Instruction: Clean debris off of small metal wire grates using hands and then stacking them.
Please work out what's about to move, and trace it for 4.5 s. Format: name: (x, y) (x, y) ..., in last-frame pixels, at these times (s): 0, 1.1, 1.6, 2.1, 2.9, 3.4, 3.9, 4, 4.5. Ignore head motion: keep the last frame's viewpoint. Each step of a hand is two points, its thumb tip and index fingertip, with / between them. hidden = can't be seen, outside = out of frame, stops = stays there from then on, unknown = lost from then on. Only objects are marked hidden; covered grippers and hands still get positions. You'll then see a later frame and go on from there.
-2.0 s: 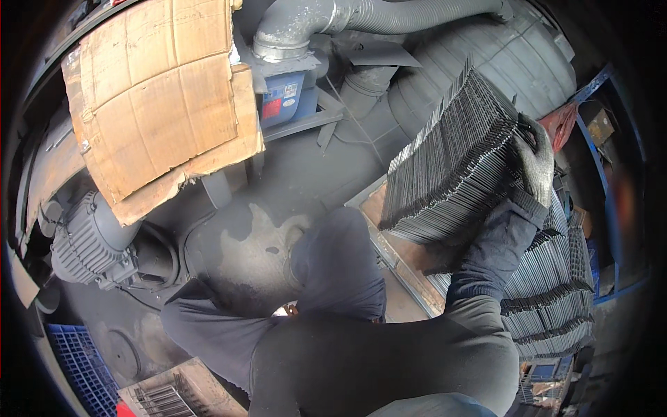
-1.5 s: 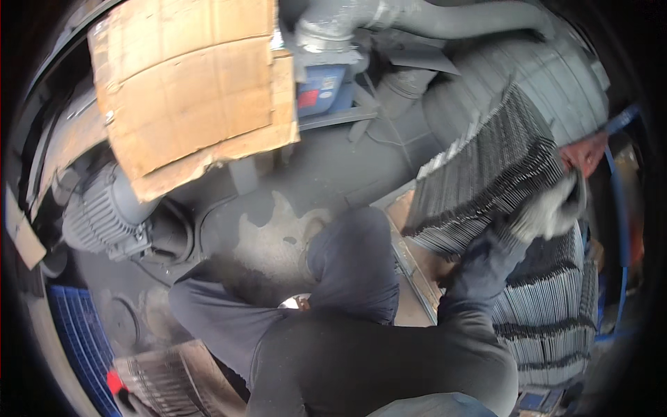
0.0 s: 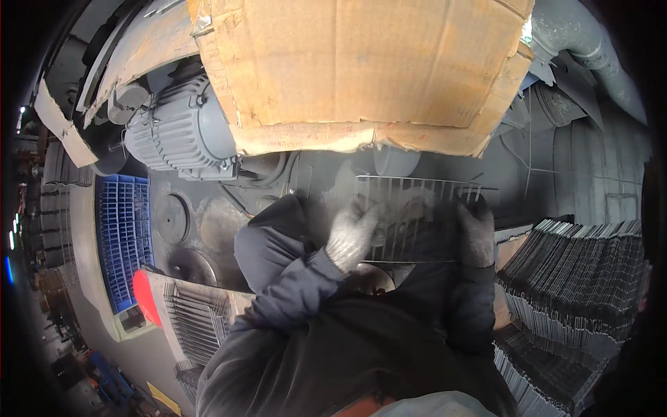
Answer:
small metal wire grate: (417, 220) (390, 216) (404, 220) (363, 269) (416, 235) (398, 220) (399, 221) (418, 221) (427, 233)
left hand: (376, 208)/(371, 211) (348, 207)/(359, 200) (363, 208)/(369, 206) (348, 269)/(330, 244) (392, 216)/(386, 202) (374, 196)/(368, 199) (381, 195)/(376, 207) (391, 196)/(383, 209) (378, 182)/(397, 194)
right hand: (453, 201)/(451, 195) (440, 203)/(432, 193) (459, 201)/(455, 192) (402, 247)/(408, 221) (459, 217)/(458, 208) (443, 203)/(442, 200) (445, 205)/(444, 194) (457, 207)/(457, 196) (473, 212)/(467, 198)

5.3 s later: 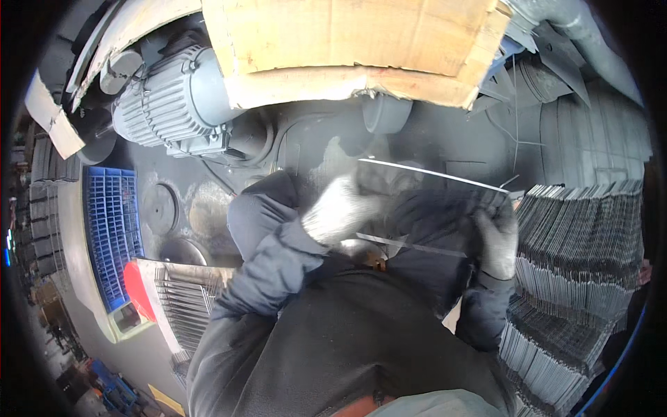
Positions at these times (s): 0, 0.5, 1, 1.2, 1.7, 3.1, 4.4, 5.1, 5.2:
small metal wire grate: (427, 212) (369, 236) (356, 213) (349, 180) (343, 156) (409, 172) hidden hidden hidden
left hand: (380, 204)/(385, 190) (323, 232)/(313, 229) (312, 215)/(307, 207) (318, 187)/(315, 180) (311, 158)/(310, 156) (300, 152)/(312, 161) (357, 197)/(346, 188) stops
right hand: (478, 212)/(481, 191) (420, 235)/(424, 217) (405, 210)/(407, 198) (385, 170)/(391, 164) (374, 145)/(381, 140) (480, 197)/(489, 181) unknown

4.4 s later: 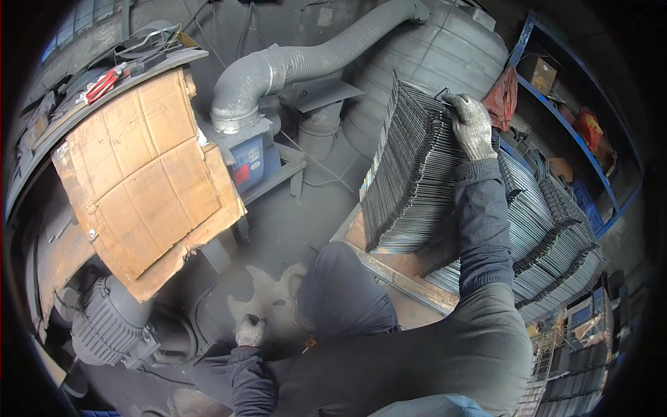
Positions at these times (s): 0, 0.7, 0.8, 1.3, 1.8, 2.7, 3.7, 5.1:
small metal wire grate: hidden hidden hidden hidden hidden hidden outside (253, 292)
left hand: (265, 320)/(255, 321) (265, 322)/(255, 323) (266, 322)/(256, 323) (265, 323)/(255, 324) (262, 326)/(252, 326) (231, 336)/(221, 331) outside (226, 301)/(225, 304)
right hand: (456, 113)/(447, 96) (454, 115)/(446, 98) (453, 116)/(447, 99) (439, 105)/(445, 109) (435, 102)/(446, 114) (277, 316)/(272, 304) (284, 328)/(281, 318) (262, 267)/(262, 268)

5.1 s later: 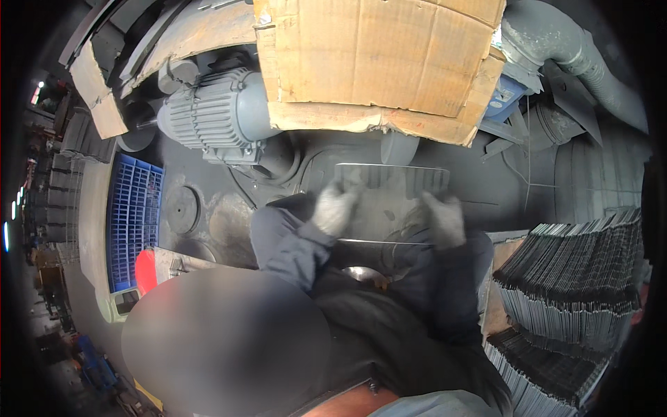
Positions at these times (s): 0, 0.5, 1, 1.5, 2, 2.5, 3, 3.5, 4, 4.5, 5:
small metal wire grate: (390, 203) (409, 205) (417, 206) (408, 210) (396, 208) (328, 211) (360, 244) (358, 242) (376, 200) (353, 226) (421, 214)
left hand: (359, 187)/(355, 187) (381, 185)/(375, 184) (389, 191)/(385, 182) (388, 187)/(380, 189) (370, 191)/(374, 181) (290, 201)/(294, 192) (317, 250)/(316, 232) (318, 250)/(310, 235) (347, 199)/(344, 191) (320, 213)/(321, 206) (367, 234)/(336, 207)
right hand: (420, 194)/(419, 193) (442, 195)/(441, 192) (448, 199)/(446, 193) (451, 201)/(447, 194) (441, 207)/(447, 190) (368, 199)/(371, 188) (399, 244)/(407, 234) (399, 237)/(403, 225) (410, 183)/(414, 181) (389, 206)/(409, 196) (449, 231)/(442, 221)

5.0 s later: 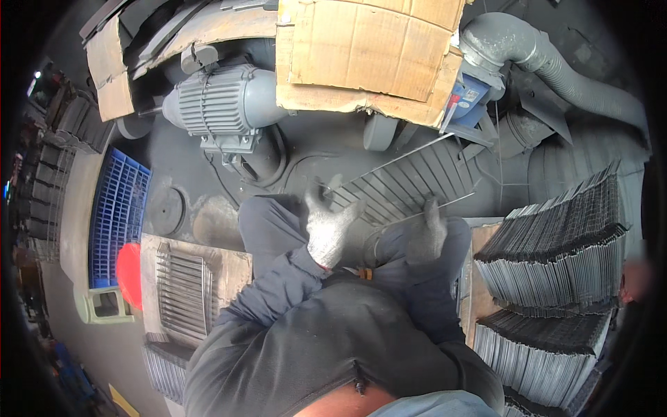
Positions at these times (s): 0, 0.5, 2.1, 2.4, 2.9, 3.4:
small metal wire grate: (404, 186) (369, 188) (373, 188) (352, 188) (378, 189) (407, 196)
left hand: (358, 204)/(330, 182) (343, 195)/(338, 194) (347, 168)/(343, 171) (333, 173)/(329, 175) (349, 174)/(350, 171) (380, 178)/(382, 178)
right hand: (430, 200)/(424, 194) (421, 195)/(426, 189) (401, 183)/(402, 178) (386, 172)/(388, 170) (413, 193)/(411, 184) (442, 204)/(439, 199)

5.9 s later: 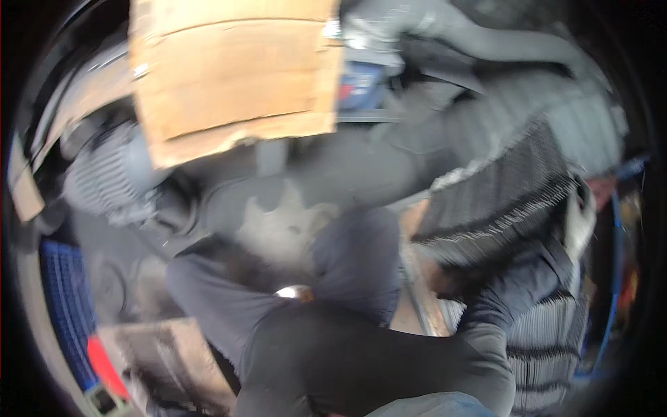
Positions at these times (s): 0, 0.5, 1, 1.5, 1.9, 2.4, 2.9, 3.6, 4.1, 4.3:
small metal wire grate: hidden (148, 365) (247, 230) (280, 210) (315, 202) (317, 203) (322, 208) (350, 219) (268, 212) (310, 250)
left hand: (122, 337)/(117, 331) (115, 366)/(112, 366) (201, 231)/(164, 218) (250, 207)/(246, 211) (287, 201)/(281, 204) (289, 200)/(287, 200) (297, 198)/(299, 199) (322, 207)/(319, 200) (225, 206)/(227, 204) (304, 255)/(294, 240)
right hand: (574, 187)/(578, 178) (398, 207)/(401, 182) (287, 207)/(287, 207) (311, 196)/(310, 198) (346, 185)/(344, 182) (349, 188)/(347, 185) (361, 191)/(355, 185) (423, 188)/(430, 179) (380, 236)/(439, 220) (342, 242)/(349, 210)

